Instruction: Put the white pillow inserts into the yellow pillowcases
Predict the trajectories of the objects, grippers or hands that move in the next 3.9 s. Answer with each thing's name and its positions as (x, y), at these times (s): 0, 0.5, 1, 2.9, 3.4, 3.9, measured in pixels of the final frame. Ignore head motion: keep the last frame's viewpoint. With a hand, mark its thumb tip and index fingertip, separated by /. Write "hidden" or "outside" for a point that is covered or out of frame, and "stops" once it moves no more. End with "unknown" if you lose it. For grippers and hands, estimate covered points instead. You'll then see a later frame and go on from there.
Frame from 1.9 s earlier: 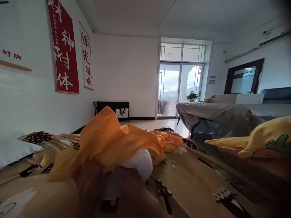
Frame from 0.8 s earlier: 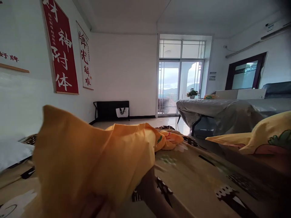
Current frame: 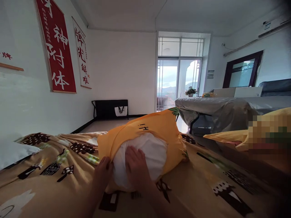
yellow pillowcase with rabbit print: (143, 132) (140, 135) (148, 142) hidden (98, 153) (121, 154)
white pillow insert: (143, 159) (149, 161) (162, 168) hidden (117, 182) (135, 193)
left hand: (110, 162)/(110, 167) (113, 167)/(111, 174) (116, 172)/(117, 179) unknown
right hand: (128, 163)/(125, 156) (119, 178)/(116, 171) (121, 182)/(118, 174) (127, 180)/(121, 169) (147, 147)/(149, 145) (171, 145)/(170, 144)

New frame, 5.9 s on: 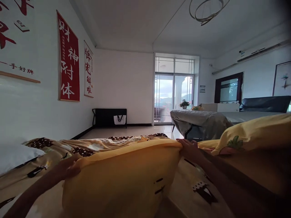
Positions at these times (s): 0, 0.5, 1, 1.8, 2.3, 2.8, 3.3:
yellow pillowcase with rabbit print: (123, 179) (104, 148) (117, 170) (113, 178) (110, 174) (118, 211) (117, 194)
white pillow insert: hidden (92, 200) outside (103, 159) (100, 132) (114, 169) (106, 160)
right hand: (182, 148)/(176, 141) (180, 125)/(181, 125) (169, 144)/(167, 140) (137, 137)/(143, 139) (138, 130)/(146, 133) (148, 162)/(147, 159) (150, 146)/(149, 146)

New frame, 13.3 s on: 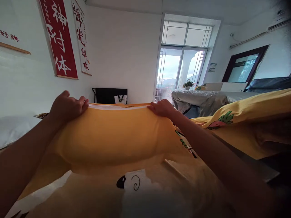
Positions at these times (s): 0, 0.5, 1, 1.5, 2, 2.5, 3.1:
yellow pillowcase with rabbit print: (116, 138) (116, 134) (120, 132) (119, 149) (116, 148) (117, 149) (125, 148)
white pillow insert: (114, 108) (112, 102) (115, 103) (119, 126) stops
left hand: (87, 101)/(78, 102) (88, 104)/(79, 105) (86, 101)/(81, 106) (73, 168)/(76, 161) (62, 170)/(59, 176) (65, 169)/(64, 169) (69, 165)/(66, 170)
right hand: (147, 107)/(152, 106) (148, 99)/(156, 102) (152, 100)/(159, 104) (151, 138)/(148, 133) (158, 146)/(158, 149) (147, 148)/(146, 149) (80, 164)/(79, 162)

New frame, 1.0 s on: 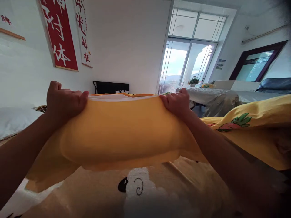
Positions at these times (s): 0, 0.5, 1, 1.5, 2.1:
yellow pillowcase with rabbit print: (123, 132) (121, 149) (118, 148) (119, 150) (127, 148)
white pillow insert: (118, 98) (121, 124) stops
left hand: (84, 95)/(78, 100) (70, 170)/(73, 162) (58, 171)/(55, 176) (61, 171)/(61, 169) (65, 166)/(62, 171)
right hand: (161, 96)/(168, 101) (157, 139)/(153, 133) (164, 148)/(163, 151) (152, 151)/(151, 151) (77, 165)/(77, 162)

